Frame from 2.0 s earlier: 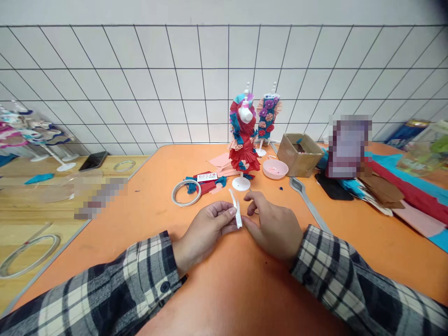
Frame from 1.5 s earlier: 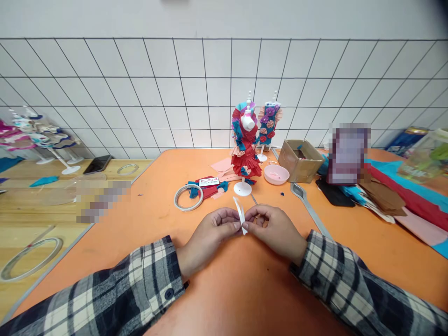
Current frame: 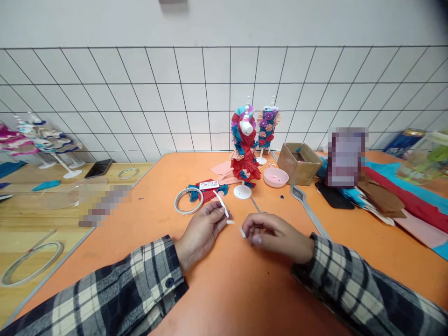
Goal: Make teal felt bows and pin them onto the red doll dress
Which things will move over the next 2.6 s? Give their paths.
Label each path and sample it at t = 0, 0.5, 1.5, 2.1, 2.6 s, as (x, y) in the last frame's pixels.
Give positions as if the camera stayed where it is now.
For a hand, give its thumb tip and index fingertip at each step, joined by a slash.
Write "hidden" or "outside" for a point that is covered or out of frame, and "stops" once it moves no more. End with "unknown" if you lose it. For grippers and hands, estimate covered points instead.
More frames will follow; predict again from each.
white tape strip: (242, 232) (291, 206) (289, 206) (288, 205) (304, 203)
white tape strip: (222, 204) (229, 208) (232, 210) (233, 212) (236, 214)
white tape strip: (225, 210) (231, 215) (234, 218) (235, 220) (237, 223)
left hand: (228, 211)/(225, 205) (235, 218)/(233, 213) (238, 222)/(236, 217) (239, 223)/(237, 219) (240, 226)/(239, 221)
right hand: (248, 240)/(247, 241) (291, 198)/(302, 208) (292, 205)/(302, 212) (290, 205)/(308, 212) (302, 202)/(320, 214)

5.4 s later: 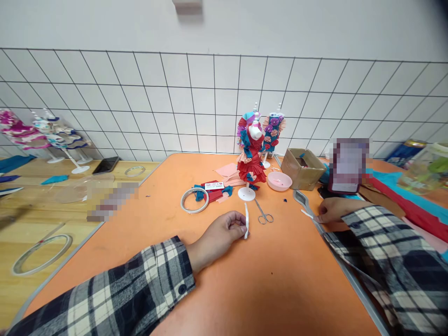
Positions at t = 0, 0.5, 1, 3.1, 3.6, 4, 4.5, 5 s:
right hand: (317, 219)/(327, 220) (312, 218)/(317, 221) (309, 212)/(313, 221) (375, 179)/(407, 167) (325, 171)/(366, 164) unknown

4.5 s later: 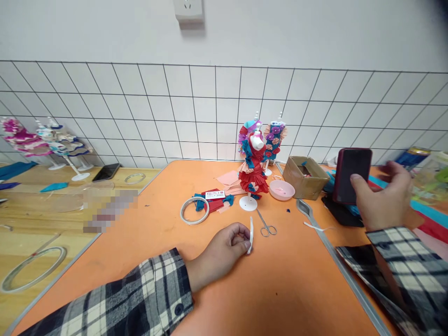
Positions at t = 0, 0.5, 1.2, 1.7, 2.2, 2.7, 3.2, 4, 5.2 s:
white tape strip: (251, 231) (256, 235) (292, 218) (312, 209) (314, 222) (314, 223) (322, 225) stops
white tape strip: (251, 242) (252, 241) (252, 240) (253, 239) (255, 245) (255, 248) (265, 239) (266, 236) (266, 227)
left hand: (251, 246)/(251, 241) (253, 246)/(251, 246) (254, 252)/(254, 257) (254, 243)/(251, 240) (253, 250)/(253, 251) (255, 254)/(254, 254) (262, 257)/(264, 233) (251, 251)/(267, 237) (260, 264)/(268, 229)
right hand: (347, 178)/(382, 164) (262, 246)/(256, 217) (261, 251)/(254, 252) (309, 207)/(308, 209) (313, 218)/(315, 213) (312, 218)/(322, 213) (269, 224)/(266, 229) (269, 237)/(270, 241) (274, 232)/(267, 230)

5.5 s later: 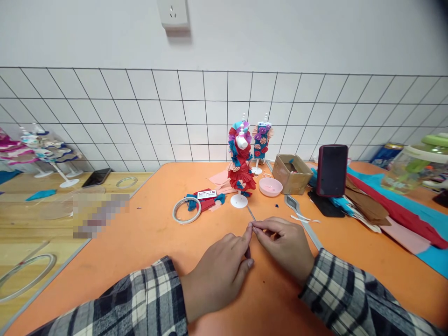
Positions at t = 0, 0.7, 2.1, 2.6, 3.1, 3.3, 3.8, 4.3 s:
white tape strip: (252, 224) (253, 224) (259, 223) (256, 228) (260, 235) (268, 233) (299, 215) (305, 221)
left hand: (250, 262)/(255, 227) (250, 264)/(257, 228) (252, 269)/(253, 223) (253, 269)/(255, 227) (246, 260)/(258, 231) (242, 251)/(254, 228) (252, 269)/(262, 255) (258, 280)/(265, 258)
right hand: (258, 228)/(252, 227) (261, 229)/(255, 227) (261, 220)/(259, 225) (257, 223)/(252, 216) (259, 226)/(260, 228) (272, 221)/(271, 223) (302, 215)/(299, 214) (307, 226)/(304, 222)

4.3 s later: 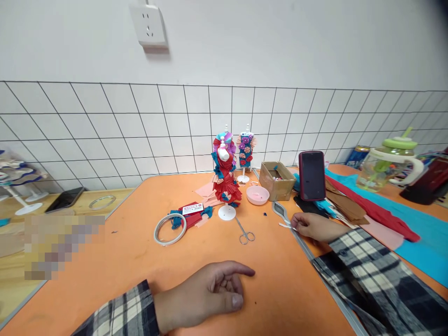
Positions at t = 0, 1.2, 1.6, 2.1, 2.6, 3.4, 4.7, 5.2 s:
white tape strip: (294, 229) hidden (299, 237) stops
small teal felt piece: (208, 211) (208, 211) (208, 211) (205, 214) (210, 221) (199, 237) (211, 256) (223, 264)
small pink felt piece: (204, 217) (204, 217) (204, 217) (202, 221) (206, 244) (198, 251) (203, 234) (216, 255)
left hand: (248, 307)/(256, 278) (249, 314)/(255, 277) (222, 262)/(229, 254) (189, 239)/(192, 221) (189, 238)/(194, 226) (182, 238)/(178, 236) (186, 237)/(194, 233) (212, 267)/(221, 256)

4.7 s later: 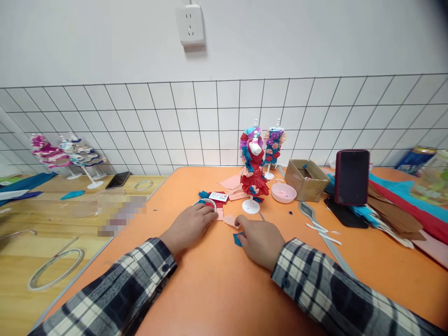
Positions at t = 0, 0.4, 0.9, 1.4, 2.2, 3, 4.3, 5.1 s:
white tape strip: (330, 238) (330, 238) hidden hidden (252, 223) (255, 224) (256, 225) (259, 220)
small teal felt piece: (238, 240) (251, 248) stops
small pink felt piece: (230, 220) (243, 240) (237, 241) (240, 242) hidden hidden hidden hidden
left hand: (214, 221)/(220, 218) (238, 250)/(246, 243) (231, 248)/(241, 235) (227, 242)/(244, 237) (259, 224)/(253, 230) (258, 224)/(251, 228) (259, 225)/(252, 230) (262, 230)/(260, 232)
right hand: (242, 235)/(238, 226) (252, 240)/(246, 239) (293, 217)/(289, 221) unknown

